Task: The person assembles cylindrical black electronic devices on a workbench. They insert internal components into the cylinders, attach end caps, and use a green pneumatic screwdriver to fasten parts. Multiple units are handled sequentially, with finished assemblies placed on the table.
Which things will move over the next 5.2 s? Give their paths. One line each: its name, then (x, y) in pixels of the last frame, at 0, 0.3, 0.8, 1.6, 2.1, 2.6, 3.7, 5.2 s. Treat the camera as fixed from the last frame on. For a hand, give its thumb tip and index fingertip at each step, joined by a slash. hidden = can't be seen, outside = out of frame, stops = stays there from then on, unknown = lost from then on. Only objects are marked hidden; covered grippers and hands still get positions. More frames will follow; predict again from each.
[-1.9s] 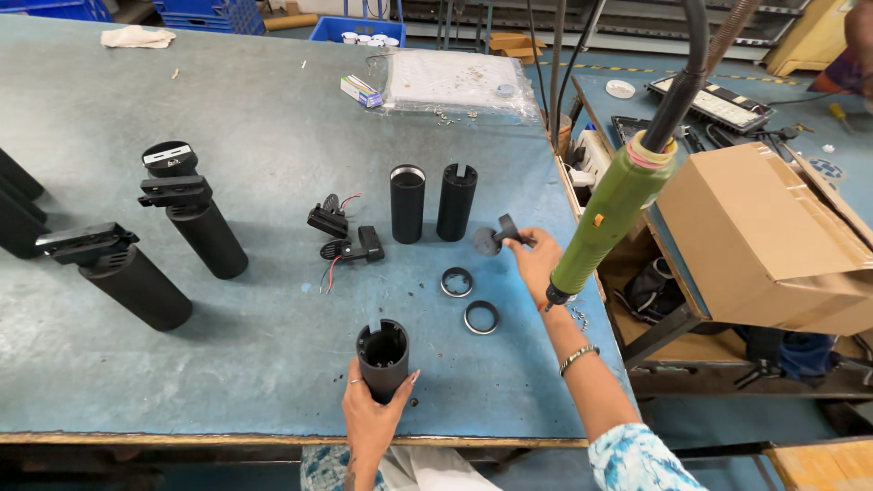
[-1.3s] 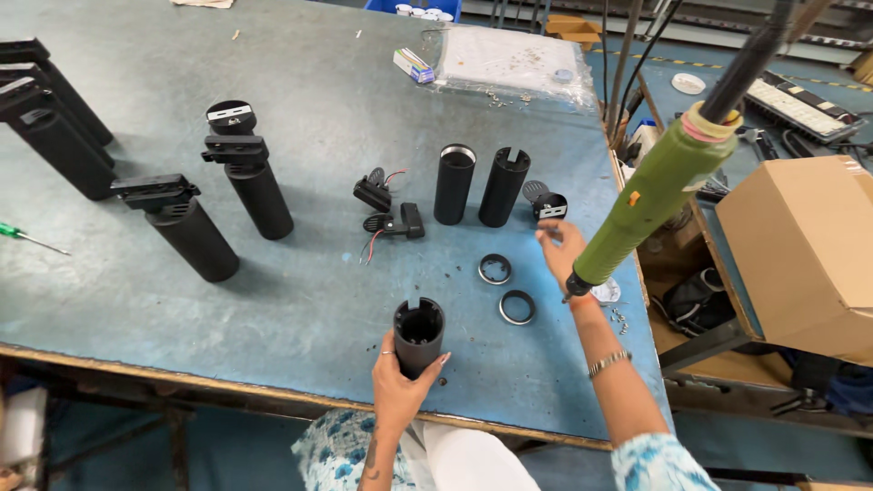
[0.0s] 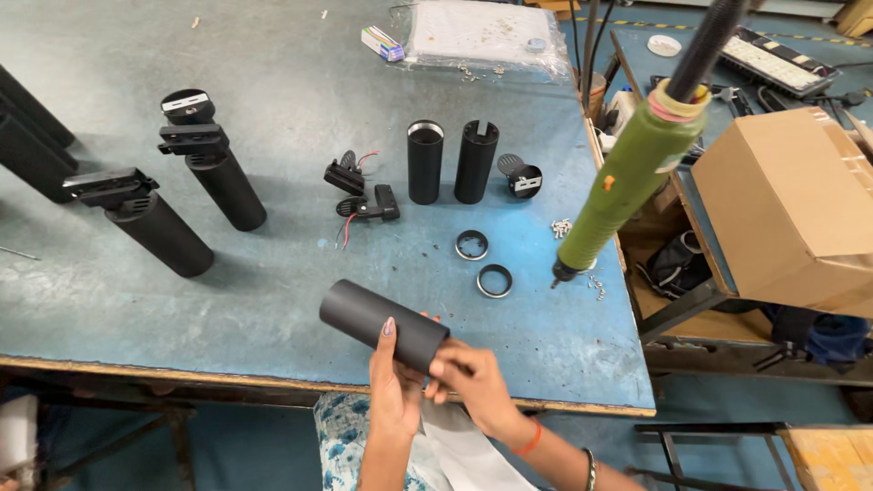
black notched cylinder housing: (383, 326) (386, 327) (396, 333) (408, 338) (418, 339) (391, 352) (396, 345) (361, 345)
left hand: (386, 326)/(419, 320) (399, 329)/(415, 319) (414, 340)/(426, 326) (446, 366)/(427, 325) (439, 362)/(417, 317) (378, 341)/(362, 309) (380, 334)/(371, 302) (345, 335)/(335, 310)
right hand: (439, 363)/(429, 362) (449, 366)/(440, 366) (443, 389)/(446, 387) (476, 379)/(457, 374) (492, 365)/(475, 362) (455, 393)/(443, 386) (460, 392)/(453, 383) (448, 382)/(444, 376)

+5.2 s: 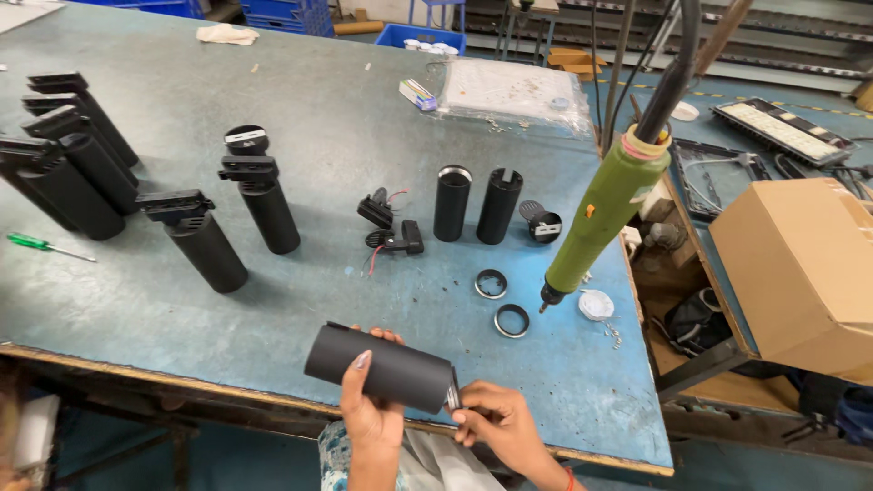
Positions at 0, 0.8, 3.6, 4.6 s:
black notched cylinder housing: (381, 368) (361, 330) (442, 226) (433, 223)
black retaining ring: (453, 391) (495, 343) (494, 351) (497, 356)
left hand: (367, 356)/(358, 332) (395, 342)/(348, 320) (436, 260)/(416, 224) (449, 229)/(414, 195)
right hand: (461, 416)/(458, 409) (490, 364)/(491, 355) (493, 361)/(501, 356) (478, 366)/(487, 361)

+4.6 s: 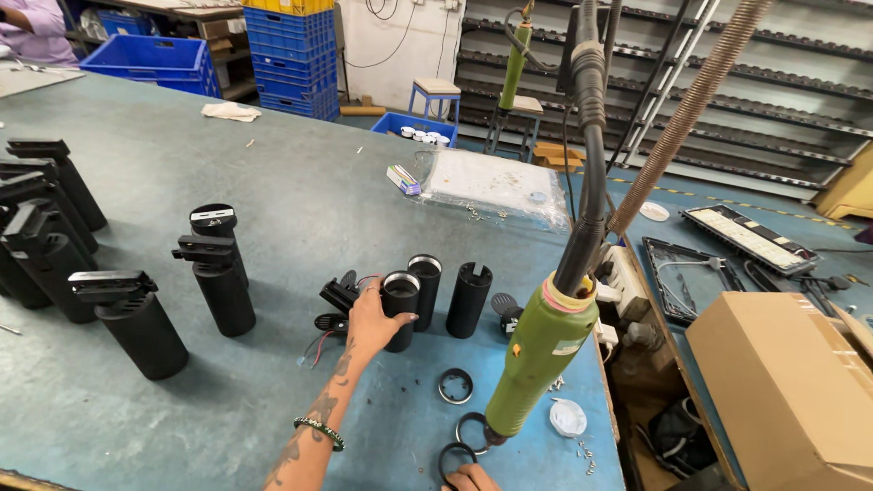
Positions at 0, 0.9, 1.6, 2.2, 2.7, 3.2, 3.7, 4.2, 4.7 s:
black retaining ring: (457, 464) (454, 469) (453, 459) (454, 460) (455, 462) (458, 461) (456, 463) (481, 471) (460, 456)
black spotlight with track adapter: (138, 327) (138, 327) (138, 327) (139, 315) (135, 312) (159, 349) (345, 447) (414, 464) (402, 456)
left hand: (416, 316)/(384, 277) (411, 334)/(377, 288) (340, 309)/(338, 285) (179, 316)/(78, 310) (184, 317)/(115, 316) (200, 351)/(157, 340) (361, 483)/(348, 425) outside/(406, 448) outside/(389, 447)
right hand: (435, 474)/(445, 469) (433, 473)/(444, 469) (443, 484)/(448, 471) (444, 481)/(447, 466) (446, 487)/(448, 474) (447, 484)/(449, 468) (449, 490)/(449, 477) (478, 484)/(483, 468) (503, 335)/(529, 303)

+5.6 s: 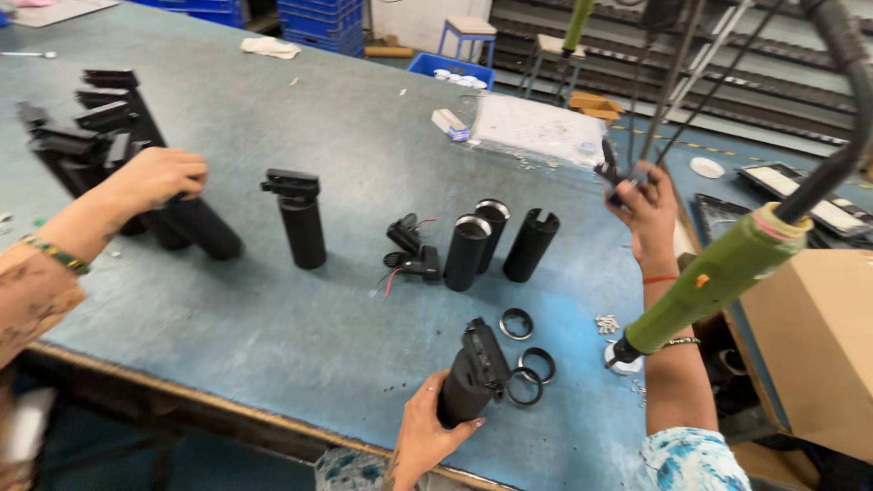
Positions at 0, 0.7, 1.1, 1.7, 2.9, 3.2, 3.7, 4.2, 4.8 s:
black end cap with round mount: (621, 180) (582, 283) (582, 283) (582, 283) (582, 283) (582, 283) (567, 266) (671, 181) (604, 259)
black spotlight with track adapter: (472, 378) (481, 372) (487, 367) (507, 414) (530, 405) (511, 393) (510, 401) (506, 396) (520, 377)
left hand: (480, 420)/(455, 371) (485, 420)/(459, 365) (525, 393)/(469, 334) (536, 424)/(509, 397) (550, 423)/(518, 386) (537, 406)/(495, 374) (533, 417)/(495, 379) (528, 412)/(490, 375) (521, 384)/(505, 361)
right hand: (624, 193)/(637, 173) (590, 264)/(626, 228) (558, 360)/(584, 308) (500, 396)/(509, 377) (575, 383)/(615, 360) (676, 316)/(687, 265) (574, 292)/(562, 248) (641, 203)/(675, 161) (572, 253)/(588, 235)

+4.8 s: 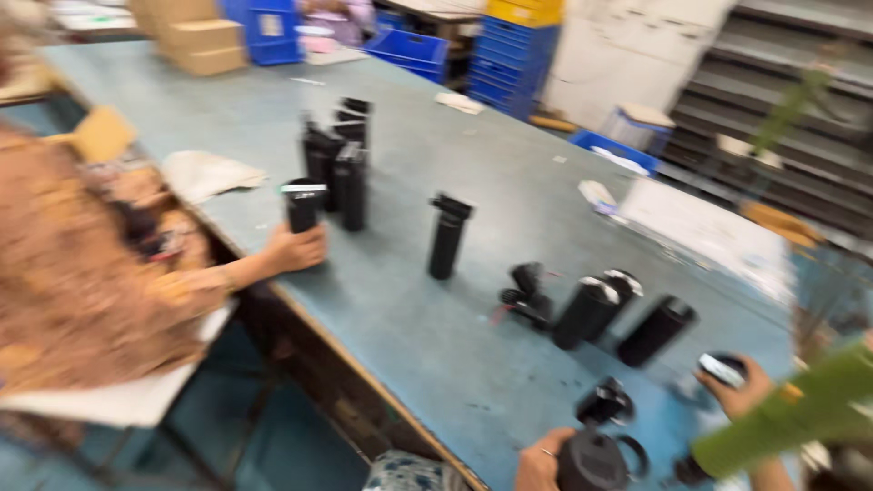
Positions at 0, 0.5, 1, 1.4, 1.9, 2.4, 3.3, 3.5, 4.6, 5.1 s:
black end cap with round mount: (723, 370) (698, 375) stops
black spotlight with track adapter: (593, 457) (585, 438) (602, 463) (576, 456) (576, 457) (569, 460) (576, 466) (577, 456) (580, 433) (580, 433)
green hanging screwdriver: (791, 416) (791, 416) (791, 416) (791, 416) (791, 416) (791, 416) (812, 411) (829, 422) outside outside
left hand: (591, 468)/(581, 437) (563, 441)/(563, 425) (627, 490)/(601, 431) (594, 477)/(581, 441) (591, 479)/(575, 442) (585, 482)/(569, 444) (592, 486)/(575, 445) (594, 478)/(575, 437) (391, 288)/(380, 271) (334, 251)/(322, 248)
right hand: (687, 358)/(711, 345) (686, 364)/(735, 315) outside (631, 336)/(612, 293) (718, 342)/(718, 339) (679, 327)/(675, 313) (851, 435)/(795, 373) (812, 448)/(825, 366) outside/(861, 468) unknown

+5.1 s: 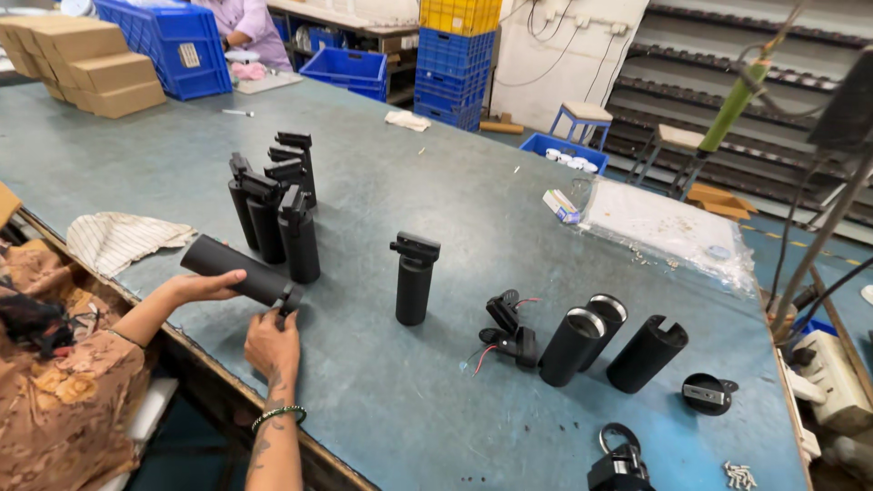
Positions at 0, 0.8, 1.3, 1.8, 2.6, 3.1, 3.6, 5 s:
black spotlight with track adapter: (619, 473) (619, 473) (619, 473) outside outside outside outside outside
left hand: (294, 312)/(280, 311) (295, 295)/(269, 285) outside outside outside outside outside outside

